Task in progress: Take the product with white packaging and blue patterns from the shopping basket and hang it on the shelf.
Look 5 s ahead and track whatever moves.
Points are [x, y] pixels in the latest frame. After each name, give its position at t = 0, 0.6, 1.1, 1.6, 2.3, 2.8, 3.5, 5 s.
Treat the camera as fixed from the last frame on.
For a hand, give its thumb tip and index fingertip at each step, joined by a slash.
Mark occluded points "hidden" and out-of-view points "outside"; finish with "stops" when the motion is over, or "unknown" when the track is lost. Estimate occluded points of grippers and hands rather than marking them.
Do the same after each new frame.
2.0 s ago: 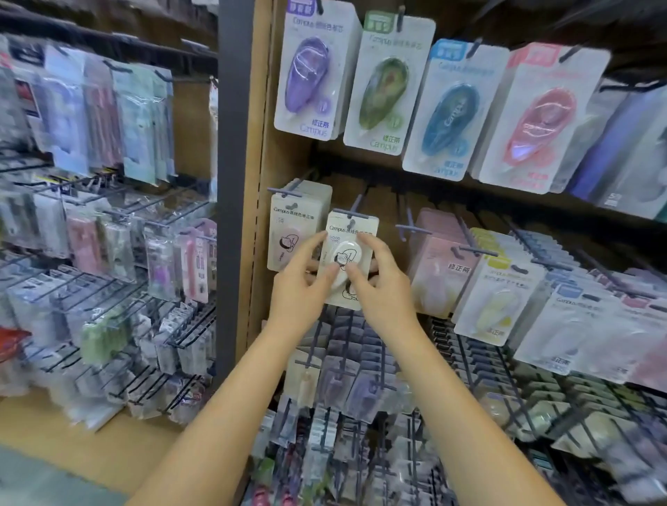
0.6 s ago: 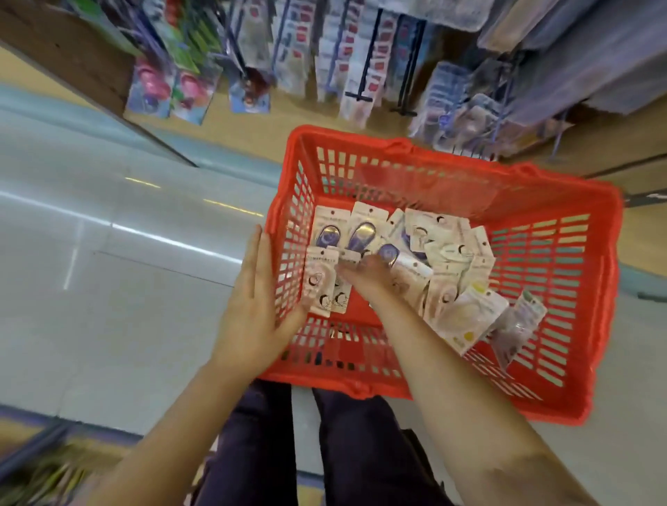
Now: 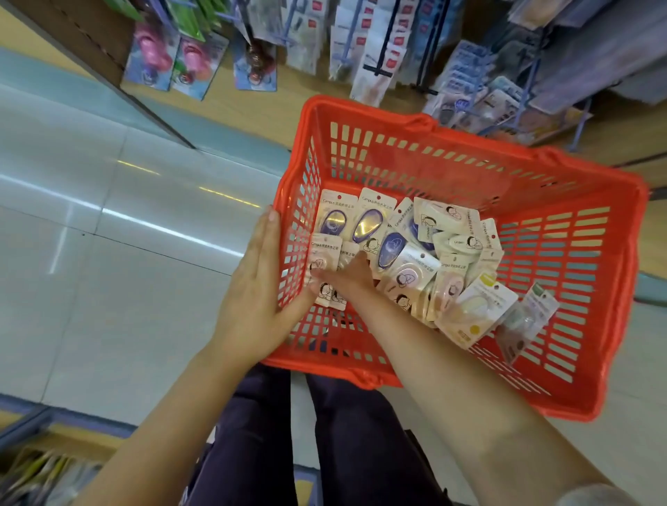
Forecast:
white cartoon correction tape pack: [324, 267] [349, 216] [361, 217] [331, 220] [361, 222] hidden hidden hidden
left hand: [315, 277]/[269, 212] [311, 264]/[277, 202] [309, 263]/[279, 202] [309, 263]/[279, 203] [337, 268]/[287, 191] unknown
right hand: [315, 269]/[356, 252] [344, 219]/[380, 198] [353, 220]/[378, 203] [321, 223]/[351, 205] [334, 238]/[346, 211] unknown

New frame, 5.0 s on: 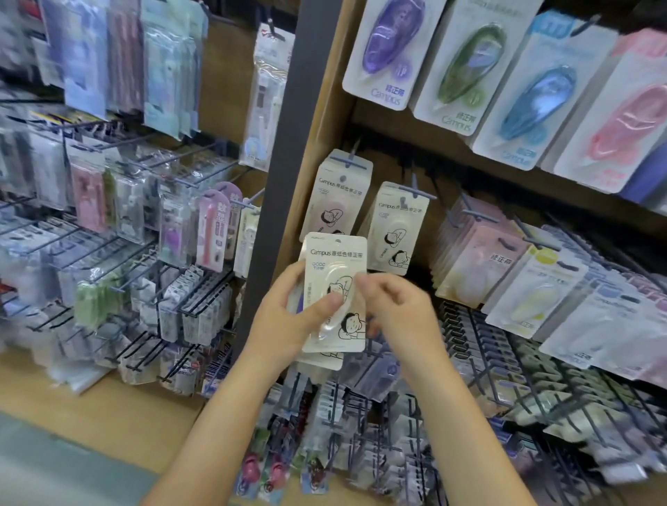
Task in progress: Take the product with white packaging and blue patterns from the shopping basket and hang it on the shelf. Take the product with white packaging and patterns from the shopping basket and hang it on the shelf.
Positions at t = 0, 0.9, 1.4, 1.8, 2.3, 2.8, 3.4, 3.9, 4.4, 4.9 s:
white cartoon correction tape pack: [336, 293] [399, 228] [399, 228] [399, 228] [399, 228] [399, 228] [399, 228] hidden hidden hidden
blue correction tape pack: hidden [334, 286] [449, 278] [441, 258] hidden hidden hidden hidden hidden hidden
blue correction tape pack: hidden hidden [368, 296] [371, 295] [435, 263] [443, 269] [433, 249] hidden hidden hidden
left hand: [352, 290]/[330, 263] [349, 293]/[306, 234] [373, 287]/[376, 254] [371, 286]/[379, 250] [437, 268]/[426, 258] [444, 266]/[428, 267] [425, 259]/[424, 217] outside/[448, 480] outside outside
right hand: [356, 279]/[352, 283] [390, 276]/[390, 282] [460, 273]/[453, 267] [449, 248]/[473, 243] [455, 271]/[457, 272] [468, 272]/[484, 262] [439, 267]/[460, 230] outside/[514, 505] outside outside

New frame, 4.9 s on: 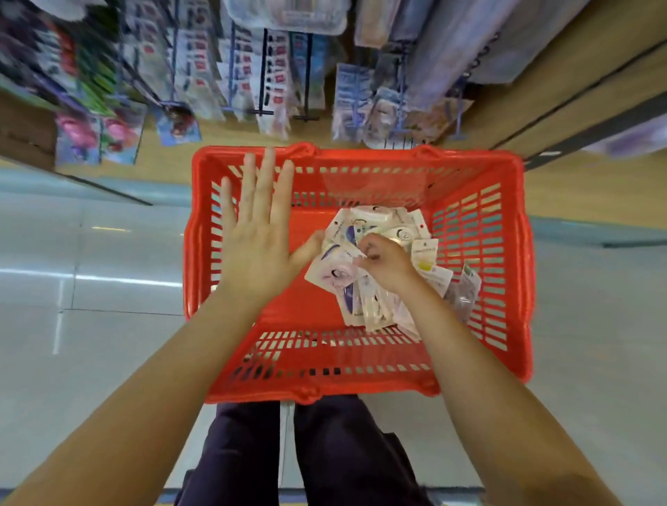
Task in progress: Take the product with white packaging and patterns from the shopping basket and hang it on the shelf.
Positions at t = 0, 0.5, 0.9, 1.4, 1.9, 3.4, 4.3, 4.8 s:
pink cartoon correction tape pack: [336, 268] [399, 249] [381, 261] [364, 251] [369, 229] [326, 268] [323, 259] hidden
pink cartoon correction tape pack: hidden hidden hidden hidden [379, 289] [379, 289] [387, 263] hidden
white cartoon correction tape pack: hidden hidden hidden hidden hidden hidden [328, 287] [151, 261]
left hand: [319, 222]/[282, 161] [355, 203]/[316, 141] [355, 204]/[316, 142] [346, 206]/[315, 139] [323, 207]/[284, 143] [343, 276]/[325, 264] [338, 269]/[317, 248] unknown
right hand: [357, 262]/[361, 258] [381, 240]/[411, 218] [384, 261]/[391, 230] [351, 246]/[373, 230] [364, 224]/[373, 218] [378, 268]/[394, 234] [369, 254]/[389, 237] unknown

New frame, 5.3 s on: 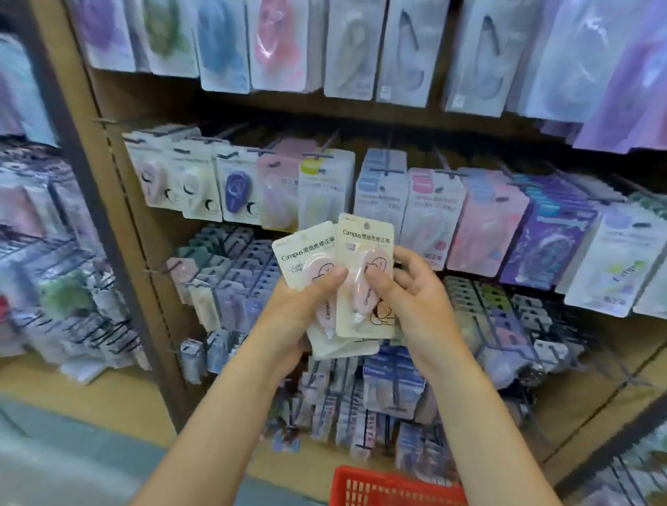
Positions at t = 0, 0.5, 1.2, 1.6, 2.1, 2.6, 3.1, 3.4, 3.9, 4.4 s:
pink cartoon correction tape pack: [315, 284] [91, 220] [78, 212] [83, 198] [118, 173] [129, 172] [128, 158] stops
pink cartoon correction tape pack: [366, 276] [136, 193] [106, 157] [91, 139] hidden hidden hidden hidden hidden hidden
white cartoon correction tape pack: [339, 339] [119, 221] [99, 204] [66, 227] [61, 215] [66, 215] [125, 190] [176, 189] [180, 186] [165, 143]
white cartoon correction tape pack: hidden hidden hidden hidden hidden hidden [87, 208] [109, 208] [111, 205] [155, 195]
left hand: [344, 275]/[346, 256] [110, 205]/[113, 195] [82, 201]/[96, 189] [54, 179]/[103, 187] [48, 205]/[62, 198] [48, 201]/[70, 200] [101, 196]/[117, 191] [122, 207]/[119, 191] [118, 204]/[123, 191] [159, 197]/[165, 178]
right hand: [368, 271]/[374, 249] [160, 195]/[160, 170] [128, 167]/[137, 154] [75, 200]/[95, 193] [117, 170]/[130, 157] [123, 170]/[140, 147] [126, 189]/[137, 189] [179, 189]/[190, 190] [183, 184]/[198, 188] [171, 185]/[177, 181]

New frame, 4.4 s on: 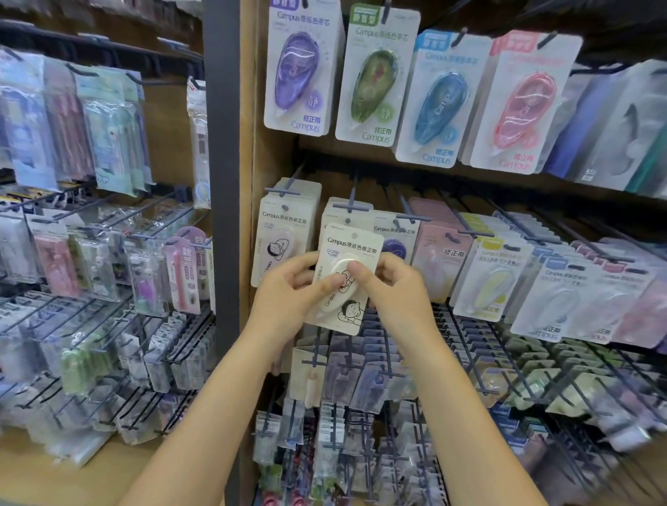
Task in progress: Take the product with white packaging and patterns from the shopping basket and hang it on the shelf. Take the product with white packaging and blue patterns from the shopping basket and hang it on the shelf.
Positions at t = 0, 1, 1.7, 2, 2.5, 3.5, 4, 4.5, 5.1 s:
white cartoon correction tape pack: [344, 279] [345, 263] [343, 261] [339, 249] [350, 251] hidden hidden hidden hidden
left hand: [341, 279]/[336, 253] [343, 248]/[336, 243] [328, 256]/[308, 241] [320, 255]/[292, 210] [358, 325]/[342, 299] outside outside outside outside
right hand: [352, 264]/[352, 257] [356, 231]/[378, 220] [349, 246]/[367, 216] [345, 240]/[355, 211] [404, 314]/[402, 289] outside outside outside outside

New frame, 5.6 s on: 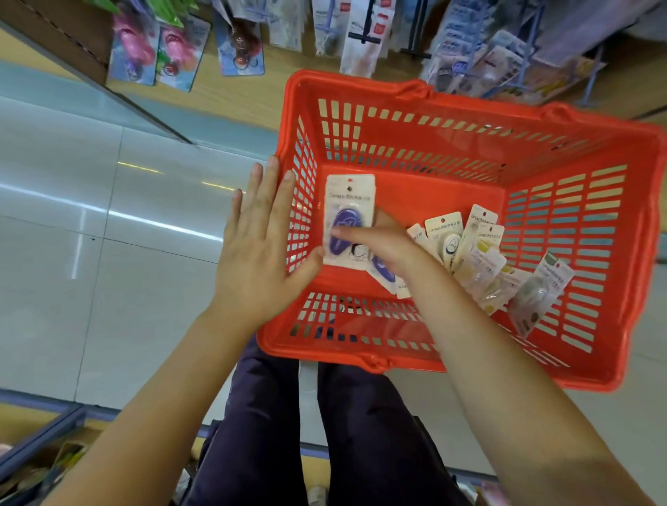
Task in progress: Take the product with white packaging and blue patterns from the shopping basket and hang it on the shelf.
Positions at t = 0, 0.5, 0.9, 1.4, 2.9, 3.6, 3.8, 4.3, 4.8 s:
bunch of blue correction tape packs: [348, 221] [408, 257] [400, 237] [390, 242] [347, 248] [413, 204] [426, 207] [427, 208] [352, 202]
left hand: [319, 238]/[280, 172] [376, 179]/[362, 98] [386, 175]/[360, 101] [374, 169]/[350, 94] [317, 193]/[279, 122] stops
right hand: [331, 235]/[339, 216] [398, 267]/[407, 241] [384, 243]/[402, 223] [375, 238]/[398, 227] [327, 246]/[340, 237] [392, 200]/[403, 191] [403, 204]/[411, 192] [413, 196]/[409, 194] [336, 195]/[375, 190]

